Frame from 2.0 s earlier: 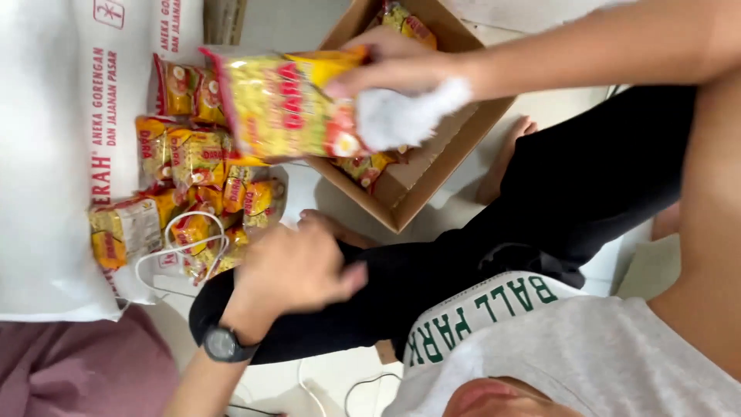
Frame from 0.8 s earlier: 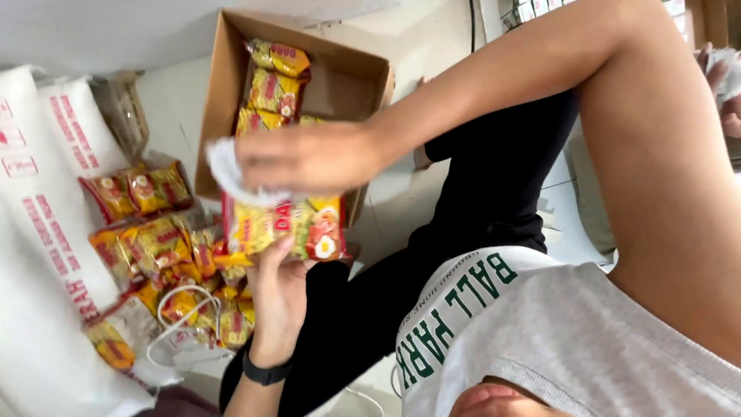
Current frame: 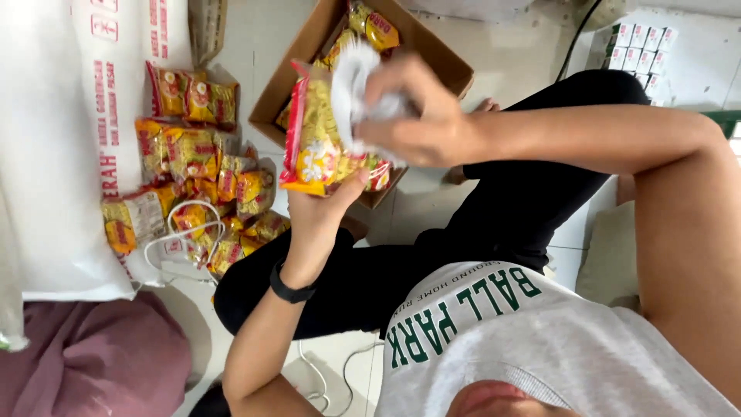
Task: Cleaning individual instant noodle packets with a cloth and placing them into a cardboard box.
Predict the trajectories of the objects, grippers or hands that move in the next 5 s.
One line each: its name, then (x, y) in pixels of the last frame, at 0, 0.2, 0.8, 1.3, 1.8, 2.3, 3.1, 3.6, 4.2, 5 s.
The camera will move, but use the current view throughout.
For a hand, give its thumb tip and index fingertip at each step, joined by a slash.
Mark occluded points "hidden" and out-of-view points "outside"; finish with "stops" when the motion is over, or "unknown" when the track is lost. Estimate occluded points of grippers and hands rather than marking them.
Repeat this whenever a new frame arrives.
yellow instant noodle packet: (336, 133) (321, 126) (310, 81) (307, 65) (323, 65) (334, 61) (339, 60) (345, 68) (347, 79) (352, 87)
white cloth: (361, 98) (346, 120) (345, 82) (348, 71) (349, 25) (387, 43) (384, 59) (379, 40) (376, 84) hidden
left hand: (365, 172)/(334, 133) (357, 167)/(326, 128) (350, 114)/(279, 59) (363, 92)/(279, 35) (355, 111)/(296, 29) (361, 104)/(305, 35) (378, 106)/(309, 36) (383, 118)/(337, 49) (384, 131)/(339, 70) (374, 132)/(343, 75)
right hand: (361, 137)/(355, 133) (345, 158)/(341, 149) (343, 107)/(333, 98) (342, 84)/(337, 74) (340, 73)/(344, 56) (346, 111)/(351, 92) (348, 108)/(348, 100) (360, 87)/(366, 76) (364, 75)/(366, 77) unknown

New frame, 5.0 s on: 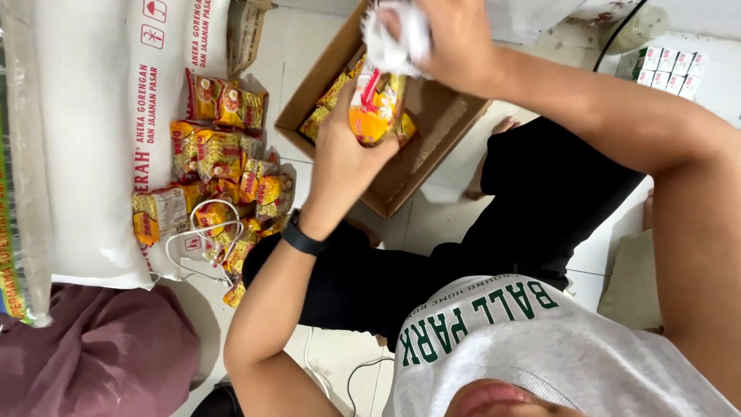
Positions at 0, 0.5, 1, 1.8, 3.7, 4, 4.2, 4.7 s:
yellow instant noodle packet: (377, 93) (420, 107) (414, 91) (415, 110) (377, 80) (386, 67) (381, 86) (376, 66)
white cloth: hidden hidden (421, 25) (429, 73) (359, 9) (402, 20) (359, 38) outside
left hand: (395, 136)/(369, 81) (428, 146)/(414, 90) (429, 123)/(417, 88) (433, 144)/(412, 93) (399, 106)/(376, 55) (403, 97)/(380, 43) (413, 106)/(390, 73) (399, 96)/(369, 49)

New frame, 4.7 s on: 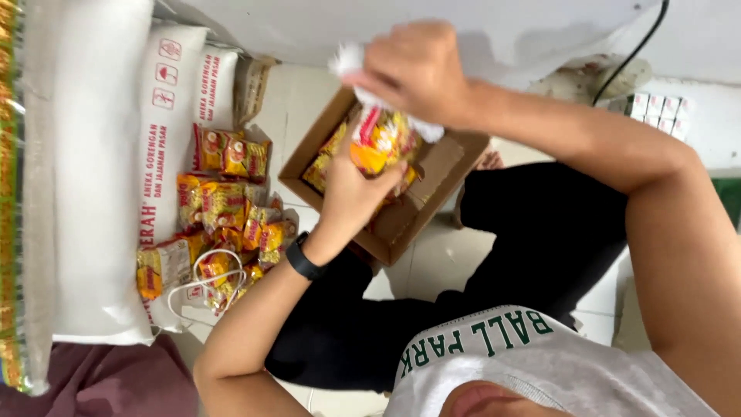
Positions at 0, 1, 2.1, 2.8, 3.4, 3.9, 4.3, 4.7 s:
yellow instant noodle packet: (382, 137) (373, 155) (351, 137) (358, 128) (360, 145) (341, 125) stops
white cloth: (368, 83) (367, 108) (380, 128) (369, 148) (382, 134) (362, 167) (364, 159) (376, 134)
left hand: (404, 165)/(374, 120) (397, 159)/(370, 137) (373, 149)/(348, 138) (346, 135)/(354, 129) (347, 150)/(341, 146) (323, 131)/(330, 124) (314, 134)/(323, 127) (320, 135)/(328, 126)
right hand: (347, 92)/(378, 92) (388, 115)/(369, 113) (383, 134)/(374, 127) (383, 155)/(377, 153) (396, 145)/(392, 144) (377, 170)/(373, 174) (377, 168)/(373, 172) (377, 180)/(388, 172)

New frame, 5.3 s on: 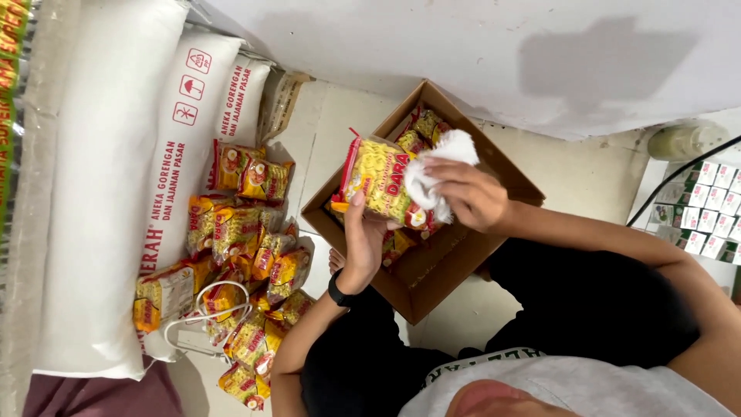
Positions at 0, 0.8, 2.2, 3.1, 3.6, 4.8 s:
yellow instant noodle packet: (384, 182) (367, 177) (365, 179) (406, 198) (398, 191) (411, 197)
white cloth: (435, 171) (416, 172) (466, 176) (462, 219) (435, 205) (445, 231)
left hand: (354, 193)/(380, 178) (330, 186)/(351, 175) (333, 183)/(350, 173) (373, 194)/(391, 193) (361, 176)/(398, 178) (395, 181)/(411, 187)
right hand: (437, 204)/(430, 198) (425, 202)/(407, 176) (470, 159)/(454, 146) (467, 198)/(446, 179) (450, 218)/(428, 178) (457, 220)/(432, 219)

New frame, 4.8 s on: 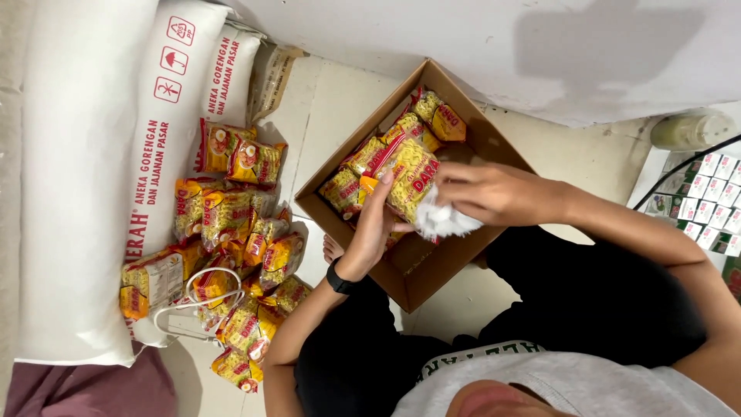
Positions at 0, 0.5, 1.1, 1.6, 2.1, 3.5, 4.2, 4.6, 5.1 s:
yellow instant noodle packet: (409, 180) (384, 165) (382, 164) (382, 165) (383, 167) (389, 160) (389, 164) stops
white cloth: (442, 215) (426, 193) (414, 189) (416, 192) (433, 164) (416, 171) (419, 165) (416, 186) (419, 170)
left hand: (392, 163)/(408, 169) (360, 159)/(390, 157) (373, 168)/(371, 165) (367, 166)/(370, 170) (372, 168)/(378, 162) (401, 170)/(379, 159) (394, 165)/(374, 155) (397, 168)/(380, 161) (398, 174)/(383, 164)
right hand: (456, 204)/(430, 204) (435, 197)/(438, 193) (424, 201)/(419, 188) (428, 199)/(425, 195) (439, 170)/(440, 170) (424, 177)/(416, 173) (426, 176)/(419, 167) (426, 196)/(418, 190) (421, 182)/(419, 172)

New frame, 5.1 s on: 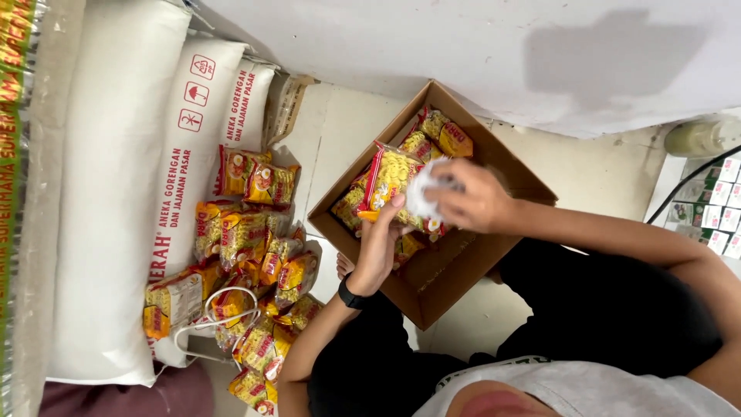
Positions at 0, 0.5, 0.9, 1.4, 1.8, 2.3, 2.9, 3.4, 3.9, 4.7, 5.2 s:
white cloth: (426, 191) (429, 189) (430, 191) (425, 193) (427, 193) (426, 195) (422, 209) (423, 220) (423, 221) (422, 211) (418, 204)
right hand: (428, 203)/(426, 194) (433, 194)/(433, 192) (432, 196)/(424, 192) (432, 201)/(425, 197) (434, 195)/(421, 194) (434, 196)/(420, 196) (430, 215)/(420, 214) (427, 227)/(418, 230) (424, 240)/(416, 243) (431, 216)/(416, 221) (430, 211)/(420, 213)

